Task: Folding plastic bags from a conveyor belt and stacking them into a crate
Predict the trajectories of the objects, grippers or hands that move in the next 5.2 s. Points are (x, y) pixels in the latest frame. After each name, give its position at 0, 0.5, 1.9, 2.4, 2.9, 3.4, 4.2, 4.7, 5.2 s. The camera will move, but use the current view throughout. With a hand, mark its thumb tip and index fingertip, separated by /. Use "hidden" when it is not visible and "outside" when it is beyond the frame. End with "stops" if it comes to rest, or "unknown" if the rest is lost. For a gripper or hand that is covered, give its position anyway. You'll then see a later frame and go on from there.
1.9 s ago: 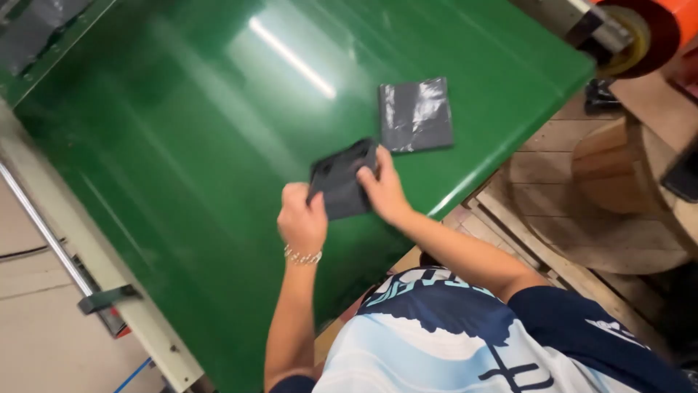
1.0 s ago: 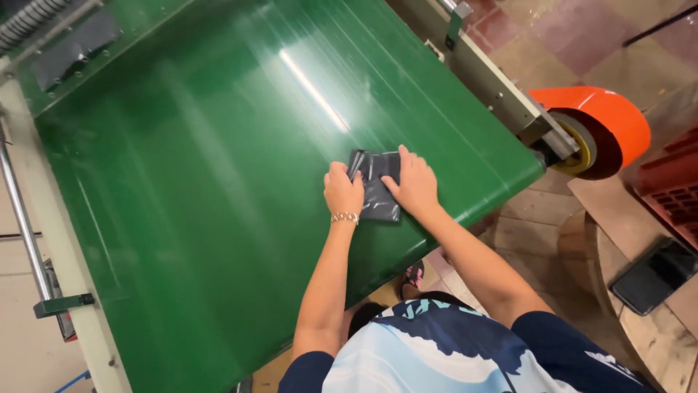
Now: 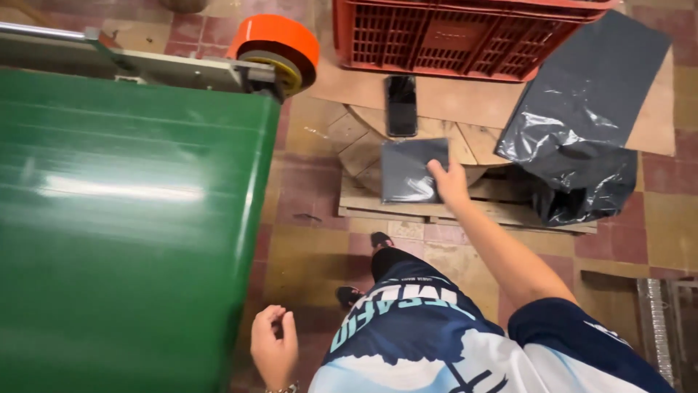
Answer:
dark gray plastic bag: (414, 170) (457, 121) (449, 126) (449, 126) (449, 126) hidden hidden hidden hidden
dark gray plastic bag: hidden hidden (95, 222) (99, 218) (75, 215) (106, 220) (122, 213) (109, 229) (123, 205)
left hand: (285, 315)/(280, 308) (365, 250)/(362, 248) (243, 328)/(221, 324) (228, 270)/(208, 262) (199, 272)/(190, 274) (75, 282)/(66, 285) (32, 263)/(4, 275) (24, 307)/(50, 271) (25, 302)/(47, 263)
right hand: (431, 162)/(437, 157) (481, 113)/(489, 120) (216, 185)/(225, 163) (229, 174)/(237, 165) (169, 166)/(162, 164) (127, 157)/(119, 148) (75, 169)/(65, 150) (110, 183)/(101, 187) (71, 153)/(59, 147)

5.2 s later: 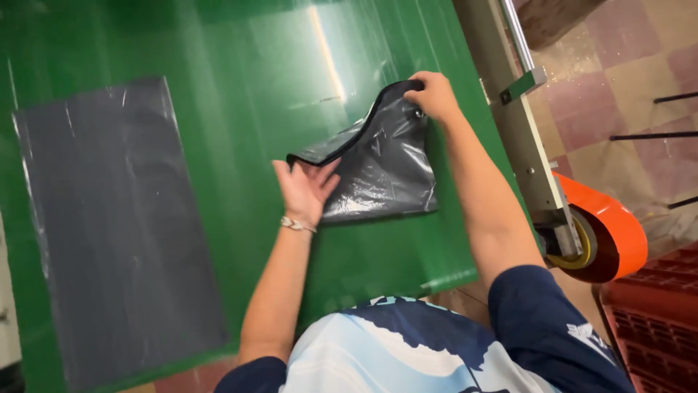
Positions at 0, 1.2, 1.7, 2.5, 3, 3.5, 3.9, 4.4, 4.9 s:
dark gray plastic bag: (376, 164) (367, 186) (377, 198) (410, 197) (396, 197) stops
dark gray plastic bag: (118, 231) (118, 231) (118, 231) (118, 231) (118, 231) (122, 236) (106, 230) (121, 257) (184, 215)
left hand: (273, 157)/(311, 151) (317, 207)/(307, 191) (341, 248)/(332, 247) (383, 186)/(362, 182) (230, 335)/(182, 323) (188, 341)/(179, 323) (128, 357)/(125, 337) (24, 371)/(19, 369) (72, 179)/(67, 174)
right hand: (406, 96)/(406, 83) (421, 207)/(413, 204) (370, 254)/(356, 229) (434, 218)/(436, 211) (253, 323)/(244, 298) (197, 336)/(170, 309) (157, 340)/(160, 330) (209, 313)/(215, 316) (184, 159)/(192, 144)

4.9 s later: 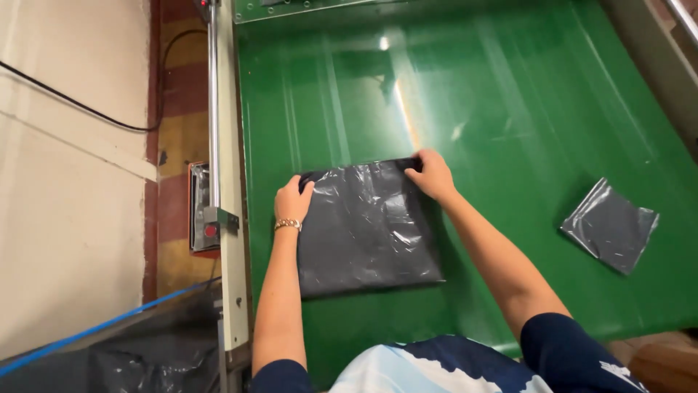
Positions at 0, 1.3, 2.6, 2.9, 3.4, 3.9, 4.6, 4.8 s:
dark gray plastic bag: (368, 227) (364, 244) (412, 255) (552, 238) (576, 220) (611, 241) outside outside
left hand: (315, 182)/(305, 179) (339, 296)/(333, 285) (419, 247)/(416, 238) (581, 228)/(572, 220) (597, 198)/(579, 191) (659, 238)/(656, 229) outside outside
right hand: (407, 172)/(413, 160) (418, 261)/(415, 256) (443, 275)/(439, 271) (607, 260)/(632, 234) (643, 231)/(668, 212) (683, 264)/outside outside outside

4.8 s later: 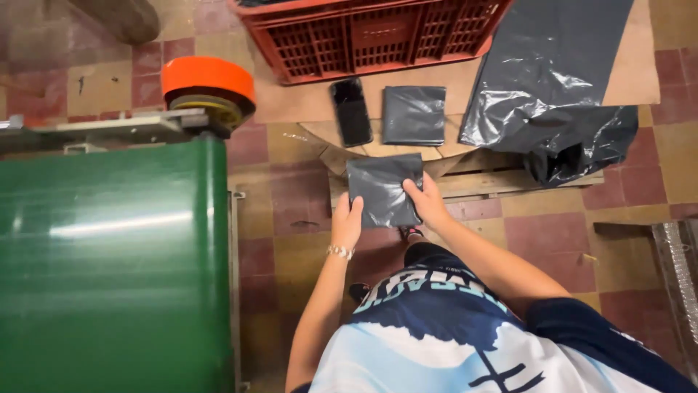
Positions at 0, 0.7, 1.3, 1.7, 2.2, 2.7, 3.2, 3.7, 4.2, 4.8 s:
dark gray plastic bag: (385, 190) (431, 93) (408, 102) (396, 135) hidden hidden hidden hidden (334, 174) (334, 174)
dark gray plastic bag: hidden hidden hidden hidden hidden hidden outside outside outside (51, 328)
left hand: (362, 195)/(353, 190) (388, 124)/(381, 117) (376, 198)/(373, 181) (346, 250)/(344, 245) outside outside outside (211, 355)/(186, 361) (214, 341)/(169, 342) (197, 337)/(177, 339)
right hand: (405, 179)/(405, 171) (440, 110)/(449, 92) (383, 130)/(375, 102) (376, 135)/(372, 108) (332, 197)/(335, 185) (261, 344)/(259, 337) (171, 321)/(166, 319) (154, 267)/(146, 259) (175, 246)/(170, 220) (182, 236)/(188, 219)

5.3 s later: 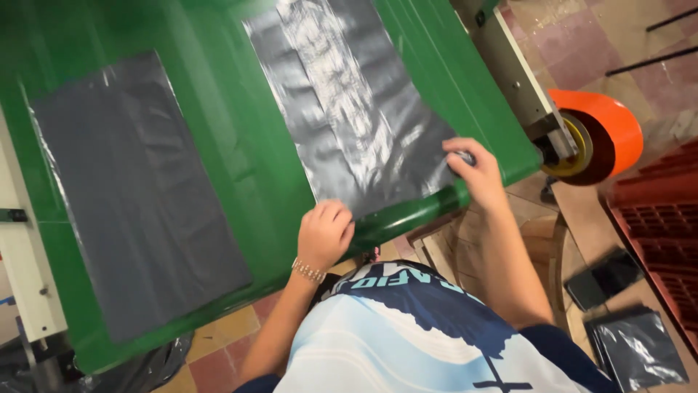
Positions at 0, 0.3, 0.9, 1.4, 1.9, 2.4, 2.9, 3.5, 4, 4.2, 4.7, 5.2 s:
dark gray plastic bag: (351, 109) (348, 134) (346, 132) (341, 119) (341, 142) (349, 153) (359, 152) (358, 152) (364, 154) (362, 150) (354, 154) (354, 154)
dark gray plastic bag: (140, 196) (140, 196) (140, 196) (140, 196) (140, 196) (140, 196) (140, 196) (140, 196) (140, 196) (140, 196) (140, 196) (123, 191)
left hand: (352, 220)/(347, 219) (336, 234)/(332, 230) (276, 107)/(265, 104) (327, 117)/(310, 103) (260, 126)/(305, 122) (287, 178)/(270, 163) (362, 168)/(347, 140) (335, 214)/(334, 207) (334, 152)/(325, 160) (330, 151)/(319, 153) (258, 270)/(214, 264) (231, 267)/(214, 264)
right hand: (448, 158)/(445, 147) (444, 200)/(448, 171) (378, 72)/(386, 72) (363, 76)/(376, 51) (386, 110)/(383, 103) (413, 156)/(406, 152) (328, 168)/(332, 129) (343, 219)/(333, 195) (386, 161)/(381, 164) (396, 155)/(391, 156) (252, 254)/(238, 233) (229, 257)/(199, 228)

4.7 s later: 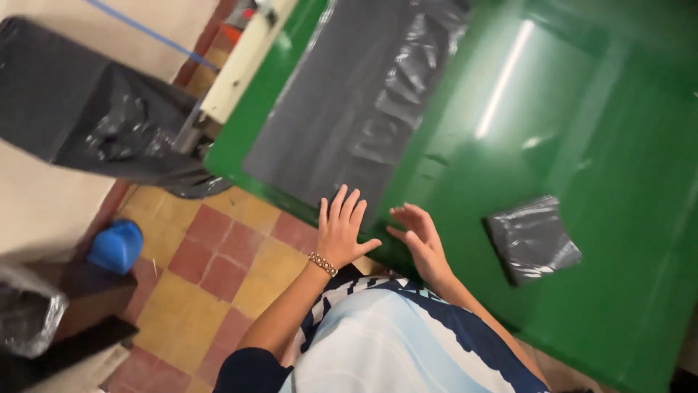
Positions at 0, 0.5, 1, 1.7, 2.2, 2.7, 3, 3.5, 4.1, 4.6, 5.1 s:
dark gray plastic bag: (360, 96) (356, 87) (344, 102) (345, 92) (346, 99) (369, 109) (377, 108) (381, 99) (363, 118) (362, 127) (361, 128)
left hand: (383, 241)/(363, 203) (357, 212)/(353, 198) (340, 188)/(340, 183) (336, 203)/(340, 194) (245, 163)/(256, 158) (312, 62)/(312, 51) (346, 28)/(341, 26) (376, 84)/(376, 62) (302, 46)/(338, 66) (357, 103)/(358, 68) (306, 135)/(311, 120)
right hand: (406, 233)/(407, 206) (377, 211)/(386, 172) (359, 213)/(381, 187) (352, 189)/(358, 160) (368, 192)/(361, 188) (422, 134)/(429, 134) (441, 76)/(452, 78) (435, 75)/(466, 57) (411, 123)/(403, 114) (395, 121)/(405, 98) (340, 135)/(341, 106)

